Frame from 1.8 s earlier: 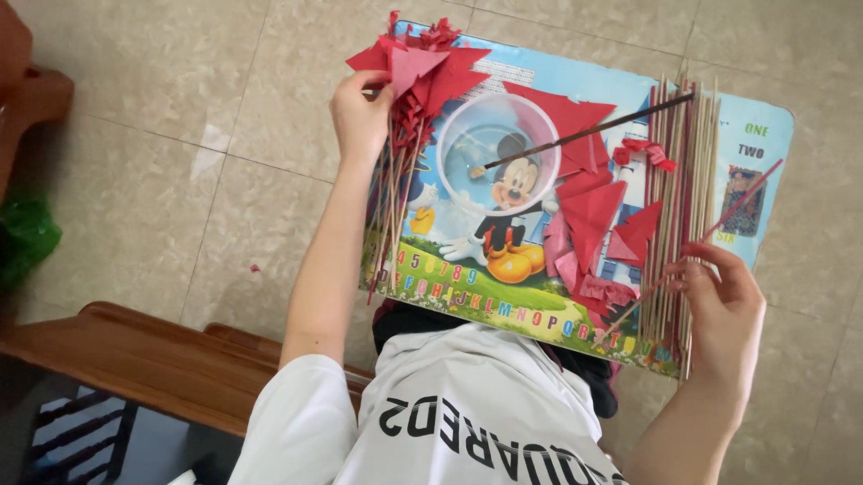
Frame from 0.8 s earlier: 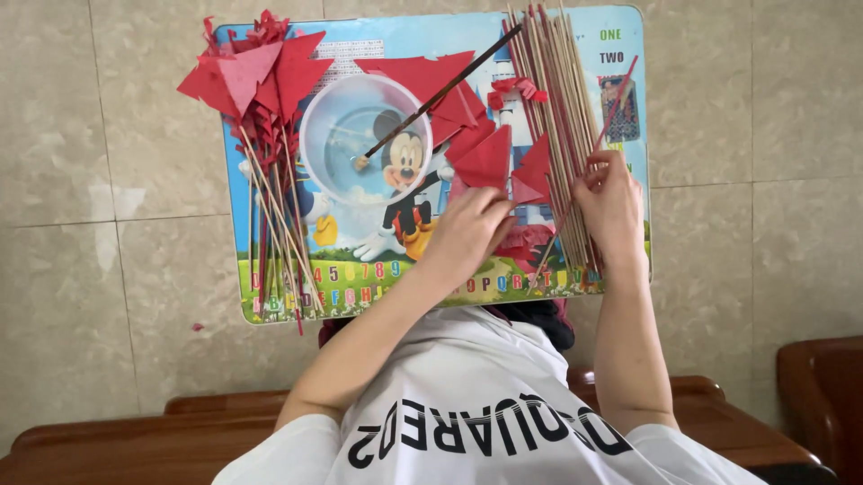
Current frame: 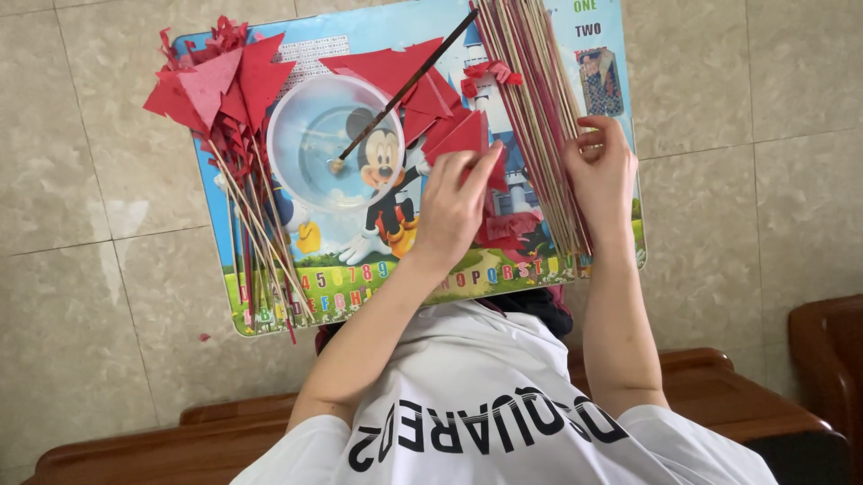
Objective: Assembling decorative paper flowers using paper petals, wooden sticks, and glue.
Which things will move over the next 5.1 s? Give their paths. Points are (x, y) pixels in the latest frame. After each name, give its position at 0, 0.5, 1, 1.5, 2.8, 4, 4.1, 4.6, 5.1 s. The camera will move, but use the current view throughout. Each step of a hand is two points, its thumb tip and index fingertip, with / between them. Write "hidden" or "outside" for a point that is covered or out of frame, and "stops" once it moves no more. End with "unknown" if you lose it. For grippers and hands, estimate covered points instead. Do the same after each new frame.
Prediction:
thin wooden stick: hidden hidden hidden hidden hidden hidden (567, 196) (564, 143) (424, 163)
red paper triangle: (465, 145) (463, 157) (467, 158) (473, 155) (473, 207) (469, 177) (489, 175) (510, 167) (474, 173)
left hand: (481, 183)/(498, 146) (460, 187)/(460, 162) (459, 185)/(458, 163) (471, 194)/(468, 170) (466, 220)/(464, 213) (459, 197)/(460, 184) (476, 195)/(471, 175) (517, 193)/(510, 165) (426, 173)/(426, 163)
right hand: (575, 144)/(586, 122) (587, 124)/(592, 122) (603, 127)/(607, 110) (564, 176)/(555, 161) (505, 228)/(490, 178) (541, 190)/(537, 176) (565, 188)/(559, 174) (562, 203)/(573, 185) (514, 153)/(514, 125)

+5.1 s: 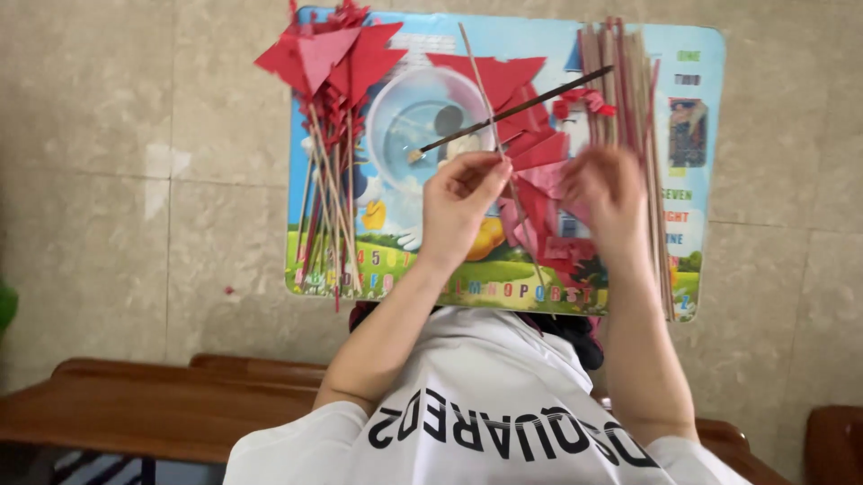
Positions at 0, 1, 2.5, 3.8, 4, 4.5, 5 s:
dark-handled glue brush: (512, 112) (566, 145) (498, 133) stops
thin wooden stick: (503, 162) (438, 192) (509, 161) (653, 222) (653, 222) (656, 221) (630, 215)
red paper triangle: (546, 182) (546, 182) (546, 182) (554, 186) (554, 189) (608, 163) (653, 128)
left hand: (504, 172)/(505, 163) (431, 159)/(433, 156) (513, 194)/(510, 185) (544, 182)/(534, 161) (540, 180)/(537, 153) (590, 164)/(588, 147) (609, 131)/(625, 113)
right hand: (586, 172)/(591, 146) (614, 140)/(599, 138) (605, 202)/(597, 189) (650, 236)/(638, 235) (649, 238)/(637, 237) (655, 240)/(640, 241) (633, 250)/(623, 253)

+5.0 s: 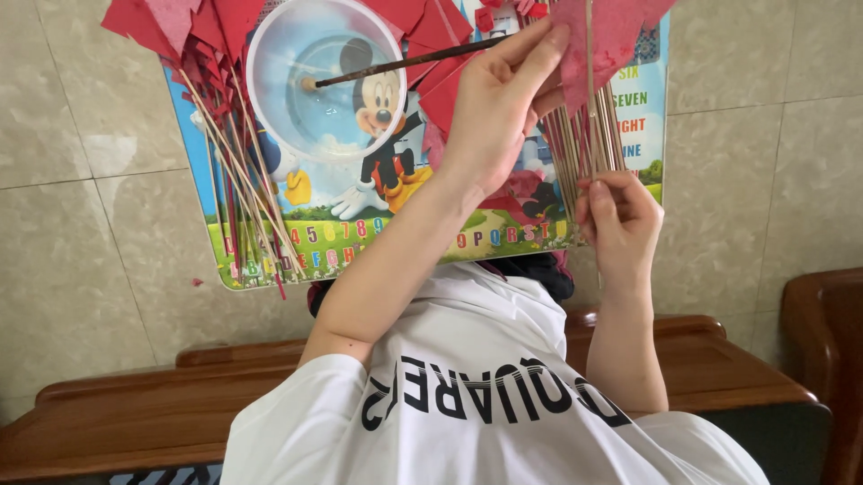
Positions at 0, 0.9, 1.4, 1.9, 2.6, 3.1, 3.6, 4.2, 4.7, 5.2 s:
thin wooden stick: (593, 141) (584, 139) (581, 140) (578, 139) (584, 133) (585, 134) (583, 143) (568, 153) (561, 149) (557, 157)
red paper triangle: (601, 38) (603, 37) (602, 39) (600, 40) (613, 41) (621, 49) (629, 62) (625, 74) (594, 68) (605, 90)
left hand: (552, 46)/(572, 16) (565, 48)/(578, 18) (562, 47)/(578, 14) (558, 49)/(572, 12) (563, 58)/(574, 23) (570, 70)/(580, 37) (553, 80)/(582, 51) (565, 83)/(569, 72) (552, 90)/(548, 75) (564, 111)/(553, 105)
right hand: (598, 183)/(588, 187) (589, 181)/(581, 183) (585, 182)/(577, 184) (583, 184)/(575, 188) (590, 149)/(585, 135) (585, 144)/(588, 132) (586, 159)/(585, 147) (566, 159)/(575, 150) (545, 161)/(564, 125) (558, 124)/(571, 103)

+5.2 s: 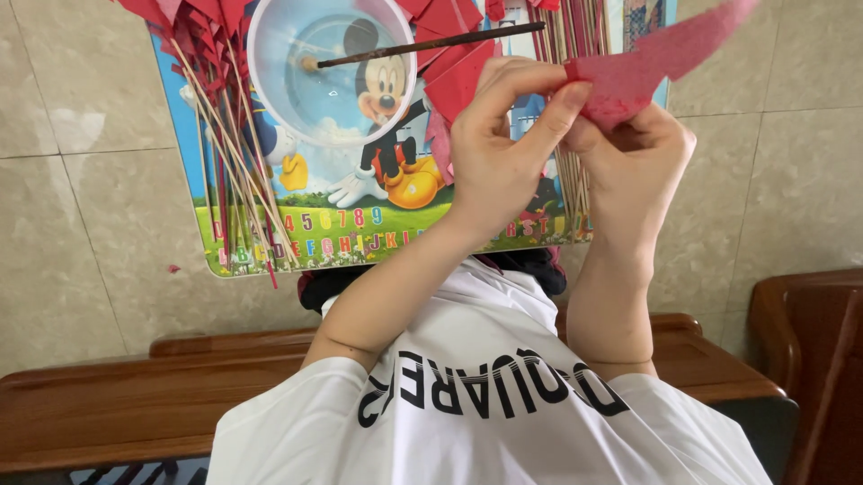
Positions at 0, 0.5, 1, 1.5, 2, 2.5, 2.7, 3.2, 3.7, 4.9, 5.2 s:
thin wooden stick: (564, 148) (560, 156) (565, 156) (571, 146) (578, 155) (577, 144) (573, 144) (568, 141) (573, 140) (561, 126) (561, 127)
red paper triangle: (631, 78) (621, 86) (608, 71) (574, 48) (550, 44) (579, 38) (582, 39) (602, 54) (623, 50) (555, 15) (570, 20)
left hand: (577, 100)/(566, 93) (552, 82)/(558, 97) (554, 88)/(554, 79) (529, 62)/(532, 74) (515, 55)/(518, 62) (524, 61)/(537, 55) (529, 63)/(541, 59) (539, 73)/(547, 73) (563, 98)/(566, 72) (529, 55)/(523, 26) (538, 63)/(528, 32)
right hand: (568, 114)/(581, 93) (569, 133)/(566, 113) (574, 132)/(569, 128) (575, 145)/(570, 147) (548, 123)/(556, 107) (558, 123)/(567, 115) (557, 126)/(568, 116) (569, 135)/(595, 118) (582, 125)/(593, 129) (566, 124)/(567, 129) (559, 108)/(560, 95)

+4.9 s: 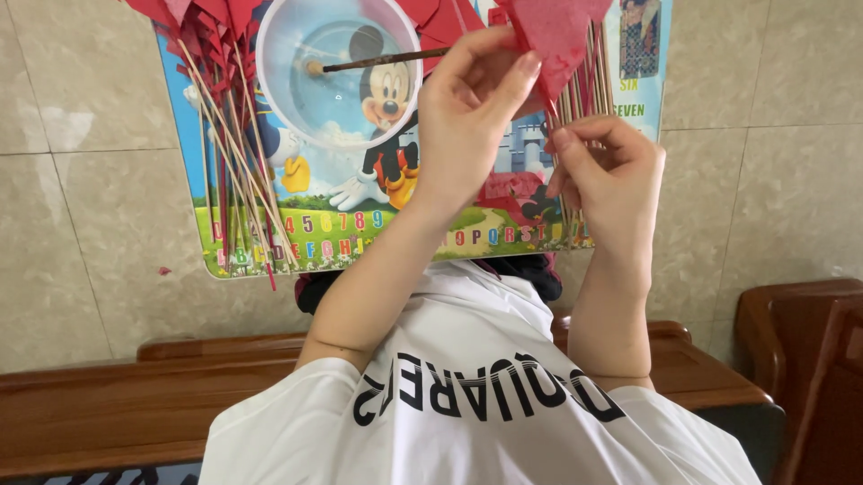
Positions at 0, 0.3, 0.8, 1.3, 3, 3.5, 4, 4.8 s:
thin wooden stick: (560, 135) (560, 136) (523, 154) (263, 212) hidden hidden hidden (179, 110)
red paper triangle: (556, 30) (569, 35) (564, 42) outside hidden hidden hidden outside
left hand: (531, 67)/(526, 39) (540, 74)/(530, 45) (511, 93)/(504, 62) outside unknown
right hand: (564, 134)/(564, 138) (557, 118)/(558, 106) (527, 141)/(529, 145) (552, 124)/(541, 94) (530, 132)/(524, 98) (526, 134)/(520, 102) (576, 109)/(584, 74) (599, 69)/(614, 61)

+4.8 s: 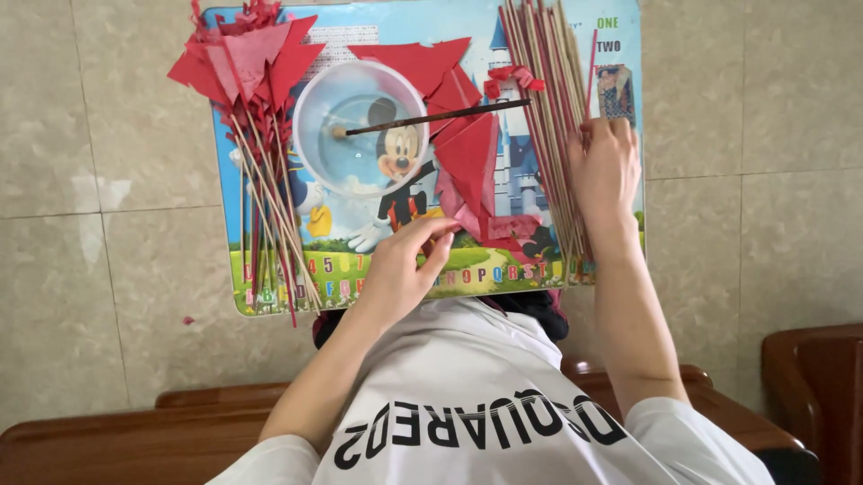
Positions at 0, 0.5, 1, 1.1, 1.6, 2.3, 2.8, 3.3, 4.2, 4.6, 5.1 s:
dark-handled glue brush: (431, 117) (431, 117) (431, 117) (431, 117) (431, 117) (431, 117) (431, 117) (431, 117) (431, 117) (431, 117) (501, 148)
thin wooden stick: hidden hidden hidden hidden (590, 144) (592, 144) (581, 147) (590, 154) (539, 162) (422, 233) (265, 210)
left hand: (453, 239)/(454, 223) (458, 247)/(460, 231) (461, 252)/(464, 234) (463, 254)/(466, 236) (460, 256)/(466, 238) (461, 254)/(467, 235) (466, 252)/(473, 235) (492, 262)/(503, 243) (501, 219)/(510, 202) (434, 235)/(442, 216) (266, 219)/(304, 194)
right hand: (572, 136)/(584, 128) (594, 127)/(600, 123) (586, 135)/(597, 126) (587, 136)/(598, 126) (589, 142)/(593, 128) (594, 143)/(591, 131) (584, 143)/(588, 122) (593, 124)/(604, 108) (568, 140)/(568, 136) (488, 159)/(486, 140) (527, 138)/(505, 134)

